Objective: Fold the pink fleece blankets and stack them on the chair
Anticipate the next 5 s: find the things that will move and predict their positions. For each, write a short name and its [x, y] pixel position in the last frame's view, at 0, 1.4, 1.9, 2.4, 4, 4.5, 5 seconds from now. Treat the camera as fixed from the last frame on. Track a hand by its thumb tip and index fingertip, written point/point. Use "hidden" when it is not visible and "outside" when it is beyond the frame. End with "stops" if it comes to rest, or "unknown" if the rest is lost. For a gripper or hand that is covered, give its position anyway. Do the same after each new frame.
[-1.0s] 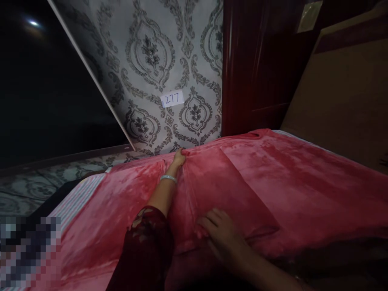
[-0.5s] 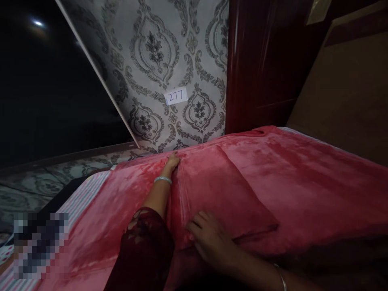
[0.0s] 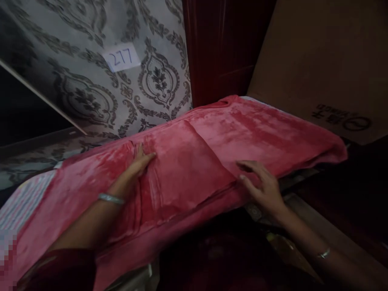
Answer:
small pink fleece blanket: [145, 188] [165, 177] [173, 176] [173, 179] [136, 197] stops
left hand: [156, 152]/[142, 141] [185, 122]/[183, 123] [185, 121]/[182, 124] [181, 122]/[178, 121] [138, 139]/[135, 136] [143, 161]/[133, 153] [143, 161]/[139, 153]
right hand: [240, 175]/[236, 165] [232, 191]/[225, 168] unknown

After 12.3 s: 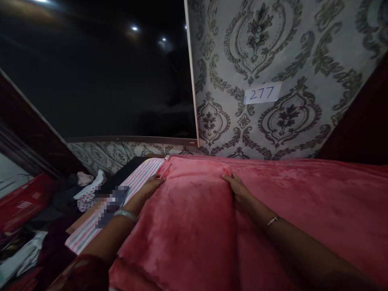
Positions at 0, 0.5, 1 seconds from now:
small pink fleece blanket: [185, 218] [186, 223] [256, 206]
right hand: [221, 176]/[220, 172] [221, 181]/[219, 180] [315, 126]/[314, 121]

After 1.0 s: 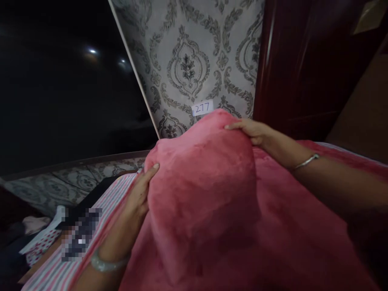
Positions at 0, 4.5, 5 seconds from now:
small pink fleece blanket: [203, 190] hidden [237, 197]

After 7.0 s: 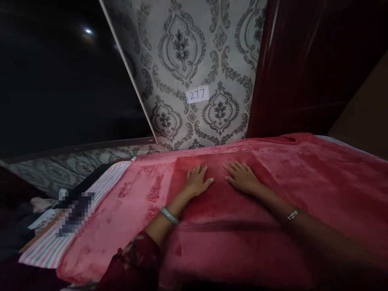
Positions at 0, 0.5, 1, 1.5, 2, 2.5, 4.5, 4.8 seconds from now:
small pink fleece blanket: [219, 192] [219, 192] [219, 192] [219, 192] [219, 192] [219, 192] hidden [225, 210]
left hand: [212, 177]/[206, 166] [198, 161]/[192, 157] [197, 162]/[191, 157] [195, 161]/[191, 156] [192, 167]/[187, 160] [192, 223]/[200, 206] unknown
right hand: [226, 174]/[223, 165] [226, 159]/[227, 155] [226, 158]/[227, 155] [230, 159]/[231, 152] [242, 165]/[243, 157] [267, 215]/[257, 192] unknown

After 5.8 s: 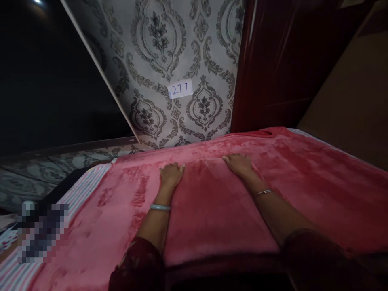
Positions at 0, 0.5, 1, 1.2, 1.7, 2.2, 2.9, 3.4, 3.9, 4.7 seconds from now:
small pink fleece blanket: [212, 206] [212, 206] [212, 206] [211, 208] [211, 185] [206, 180] [206, 192] stops
left hand: [185, 165]/[178, 167] [180, 166]/[176, 169] [176, 167]/[175, 168] [175, 169]/[171, 166] [156, 144]/[150, 142] [149, 209]/[157, 203] [191, 163]/[188, 152] [185, 160]/[181, 160] [173, 157]/[175, 153] [185, 165]/[183, 158]
right hand: [222, 158]/[226, 160] [225, 157]/[227, 160] [225, 159]/[226, 159] [228, 161]/[226, 158] [241, 133]/[239, 128] [265, 198]/[252, 189] [223, 154]/[223, 143] [219, 154]/[222, 156] [221, 154]/[223, 156] [205, 162]/[207, 155]

